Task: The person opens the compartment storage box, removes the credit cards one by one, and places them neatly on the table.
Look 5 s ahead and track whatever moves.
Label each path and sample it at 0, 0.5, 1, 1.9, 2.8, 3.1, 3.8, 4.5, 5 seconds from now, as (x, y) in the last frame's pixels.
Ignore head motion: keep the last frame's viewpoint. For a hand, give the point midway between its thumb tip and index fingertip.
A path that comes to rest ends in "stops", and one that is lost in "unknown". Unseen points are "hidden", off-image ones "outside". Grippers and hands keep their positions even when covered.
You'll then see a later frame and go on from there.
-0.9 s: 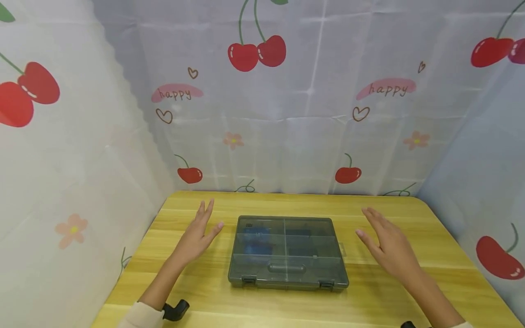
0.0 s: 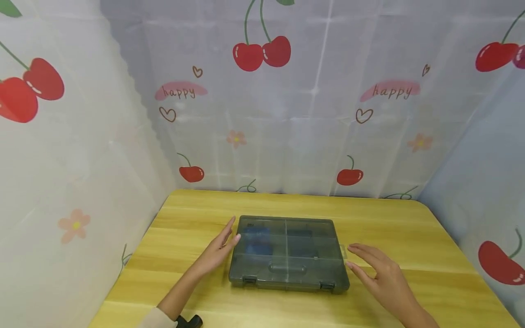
left hand: (239, 225) (239, 230) (240, 234) stops
right hand: (350, 256) (340, 274) (335, 285) (334, 290) (334, 293) (333, 298) (327, 289) (308, 270) (288, 272)

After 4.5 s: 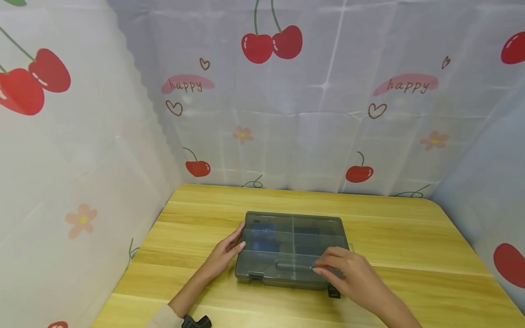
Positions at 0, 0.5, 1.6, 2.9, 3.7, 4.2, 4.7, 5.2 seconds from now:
right hand: (317, 270) (296, 271) (263, 280) stops

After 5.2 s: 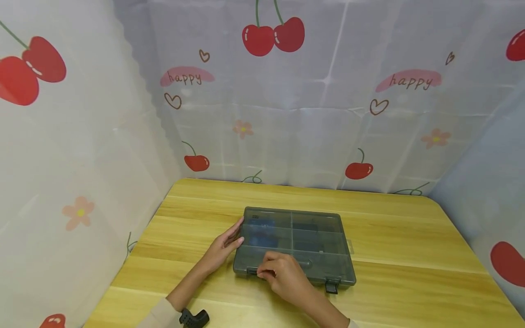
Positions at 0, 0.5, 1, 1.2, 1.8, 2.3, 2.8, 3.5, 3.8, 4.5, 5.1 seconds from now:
left hand: (245, 228) (245, 228) (245, 229) (245, 229) (245, 228) (245, 228) (245, 228) (244, 242) (243, 246) (242, 249) (241, 243)
right hand: (259, 275) (260, 280) (260, 282) (259, 284) (259, 285) (262, 284) (308, 261) (354, 254) (353, 258) (350, 265) (353, 258)

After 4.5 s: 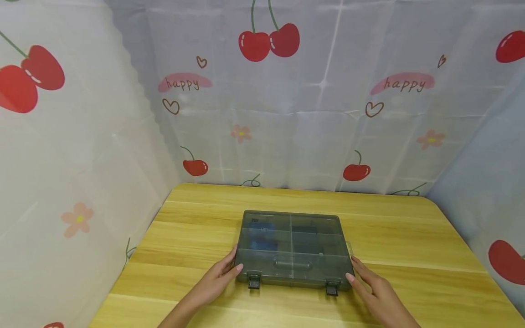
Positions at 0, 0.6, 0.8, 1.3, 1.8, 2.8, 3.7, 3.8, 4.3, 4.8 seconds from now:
gray translucent compartment storage box: (293, 249) (293, 248) (293, 248) (293, 247) (293, 247) (293, 246) (292, 242) (292, 241) stops
left hand: (242, 253) (240, 246) (237, 242) (236, 231) (236, 227) (241, 217) (244, 203) (244, 201) (247, 200) (249, 202)
right hand: (349, 266) (352, 259) (354, 256) (354, 250) (357, 239) (361, 226) (356, 202) (355, 200) (350, 196) (345, 199)

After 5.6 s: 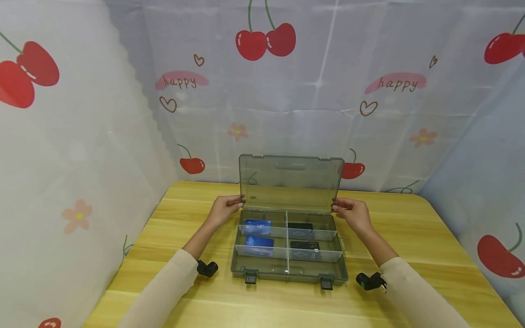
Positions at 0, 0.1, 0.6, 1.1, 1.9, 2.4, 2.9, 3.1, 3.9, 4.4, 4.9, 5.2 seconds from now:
gray translucent compartment storage box: (288, 230) (288, 229) (288, 230) (288, 235) (287, 241) stops
left hand: (246, 201) (246, 200) (245, 199) (245, 204) (243, 211) (243, 213) (239, 212) (238, 215) (239, 222) stops
right hand: (336, 203) (336, 203) (336, 202) (335, 207) (333, 214) (333, 216) (333, 216) (334, 217) (339, 217) (330, 222) (323, 227) (319, 226)

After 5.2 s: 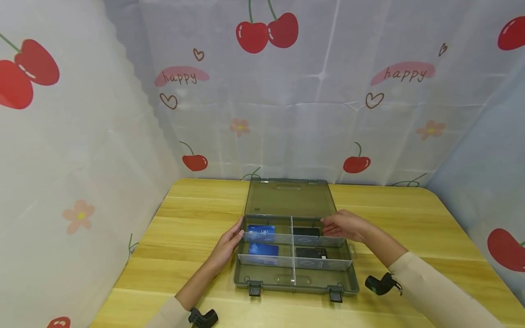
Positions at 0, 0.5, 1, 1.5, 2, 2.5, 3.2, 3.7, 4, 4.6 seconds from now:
black credit card: (307, 235) (307, 235) (307, 233) (307, 232) (306, 230) (306, 230) (307, 229) (311, 224) (315, 222) (318, 220)
right hand: (324, 223) (323, 220) (321, 223) (321, 224) (317, 221) (314, 222) (316, 222) (324, 216) (330, 214) (334, 213)

